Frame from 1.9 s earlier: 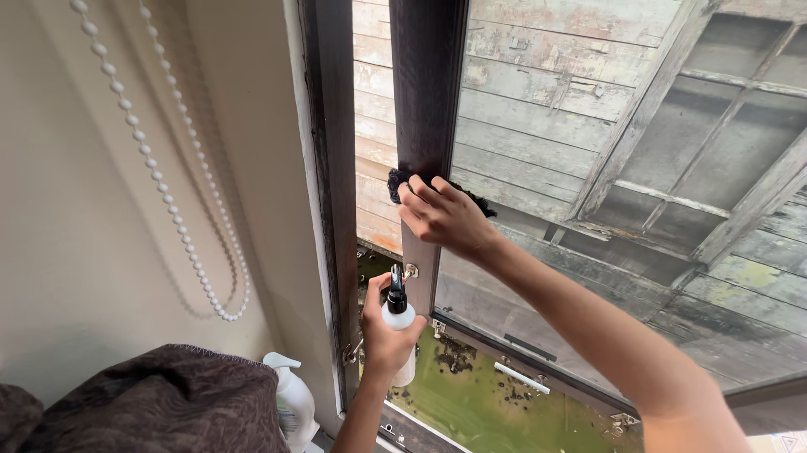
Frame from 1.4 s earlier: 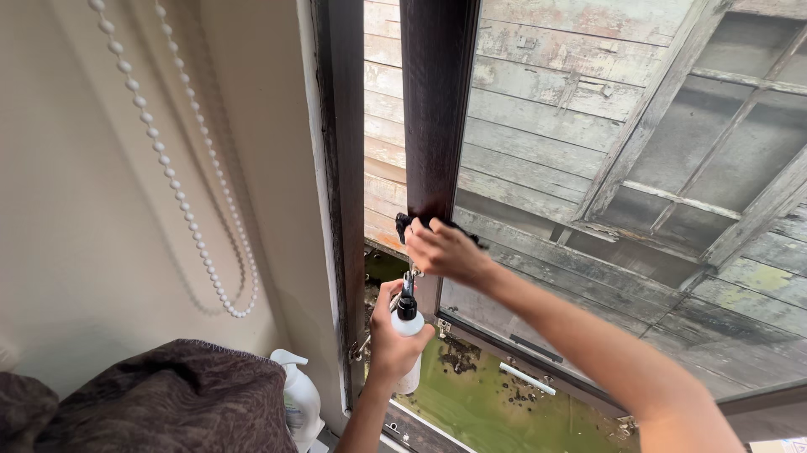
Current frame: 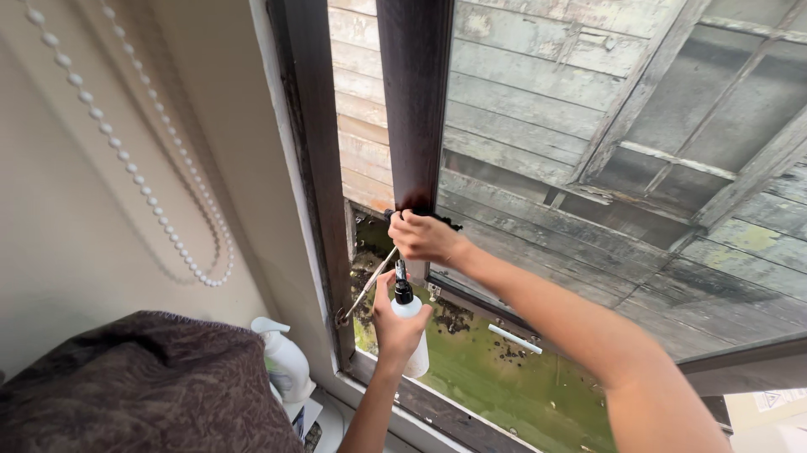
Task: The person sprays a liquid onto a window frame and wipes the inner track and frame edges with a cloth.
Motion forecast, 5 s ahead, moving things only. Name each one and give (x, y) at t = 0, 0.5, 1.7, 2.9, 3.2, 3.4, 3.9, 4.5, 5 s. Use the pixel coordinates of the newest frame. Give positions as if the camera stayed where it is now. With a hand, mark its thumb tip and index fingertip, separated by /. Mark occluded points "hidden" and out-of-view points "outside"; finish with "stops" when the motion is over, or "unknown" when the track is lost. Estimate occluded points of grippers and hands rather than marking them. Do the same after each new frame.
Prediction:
white spray bottle with black nozzle: (409, 321) (404, 326) (415, 339) (415, 343) (417, 343) (417, 357) (415, 360) stops
black cloth: (425, 221) (425, 212) (432, 255) (442, 272) (451, 276) (443, 267) (437, 271) (435, 283) (439, 286)
left hand: (427, 303)/(402, 273) (421, 311)/(399, 281) (431, 323)/(412, 294) (430, 324)/(413, 300) (432, 327)/(413, 302) (432, 341)/(413, 316) (432, 343)/(413, 318) (429, 350)/(412, 323) (434, 350)/(417, 323)
right hand: (408, 236)/(408, 232) (418, 231)/(411, 225) (430, 268)/(429, 260) (442, 291)/(439, 280) (449, 291)/(445, 282) (433, 281)/(430, 268) (429, 293)/(431, 288) (421, 300)/(420, 297) (425, 306)/(427, 303)

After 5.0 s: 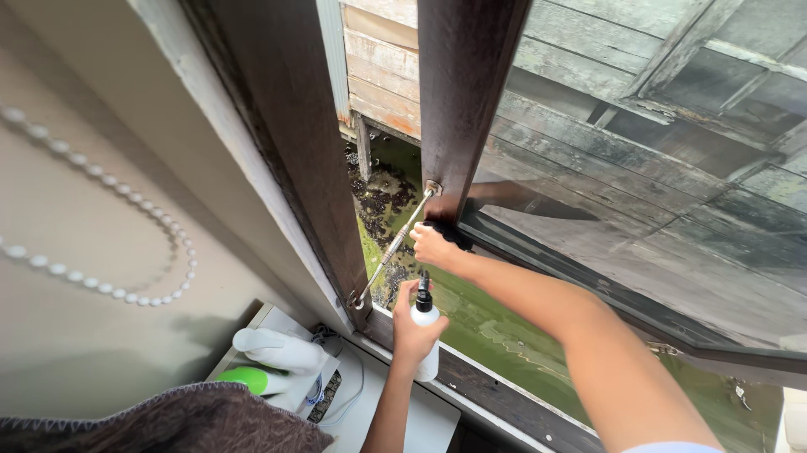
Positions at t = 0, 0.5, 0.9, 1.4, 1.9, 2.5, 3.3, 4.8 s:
white spray bottle with black nozzle: (425, 328) (427, 326) (418, 318) (426, 298) (425, 307) (418, 315) (431, 317) (448, 329)
black cloth: (448, 235) (443, 234) (457, 237) (477, 228) (465, 222) (455, 231) (484, 274) (468, 359)
left hand: (443, 315)/(426, 285) (443, 315)/(428, 285) (435, 302)/(417, 272) (445, 286)/(428, 261) (442, 295)/(425, 270) (436, 303)/(421, 275) (449, 312)/(442, 276) (464, 334)/(481, 294)
right hand: (431, 255)/(432, 252) (425, 254)/(426, 251) (434, 256)/(436, 252) (475, 248)/(471, 232) (442, 232)/(434, 215) (429, 243)/(430, 239) (488, 263)/(485, 243) (455, 362)/(470, 336)

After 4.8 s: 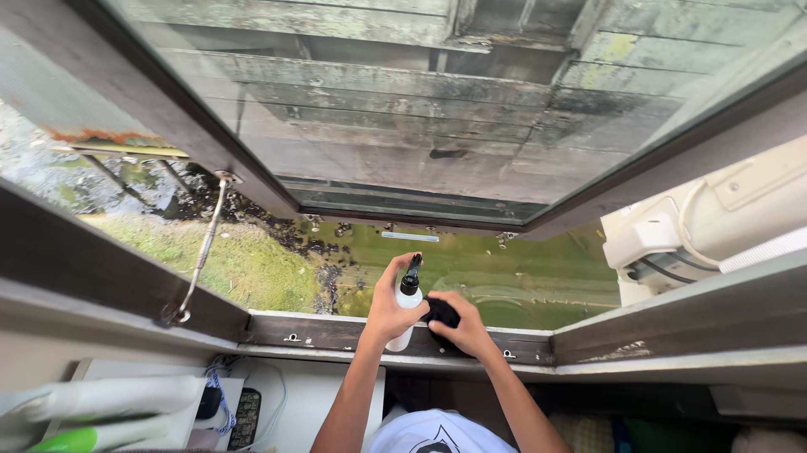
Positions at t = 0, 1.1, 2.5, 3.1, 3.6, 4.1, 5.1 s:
white spray bottle with black nozzle: (406, 306) (491, 328) outside outside outside outside outside
black cloth: (441, 316) (502, 294) (519, 366) (537, 402) (532, 409) (529, 381) (593, 400)
left hand: (422, 302)/(417, 257) (513, 347)/(488, 286) (523, 379)/(524, 360) (544, 402)/(538, 390) (530, 410)/(521, 378) (533, 376)/(516, 344) (581, 422)/(596, 403)
right hand: (432, 326)/(433, 295) (468, 359)/(498, 319) (531, 443)/(575, 419) (560, 443)/(582, 429) outside/(611, 442) (559, 444)/(581, 434) outside/(601, 451)

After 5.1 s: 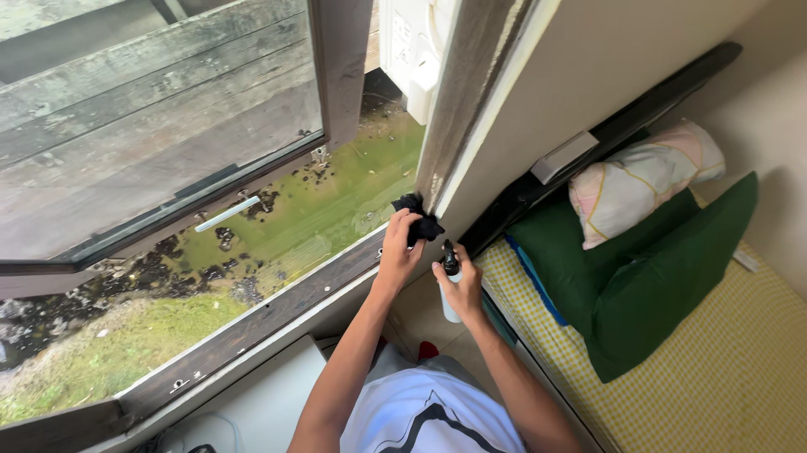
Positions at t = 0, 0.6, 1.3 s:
white spray bottle with black nozzle: (451, 281) (406, 271) (416, 281)
black cloth: (417, 219) (344, 226) (384, 219)
left hand: (423, 240)/(417, 219) (351, 237)/(339, 218) (388, 231)/(385, 212)
right hand: (435, 264)/(444, 247) (389, 256)/(401, 238) (404, 262)/(411, 247)

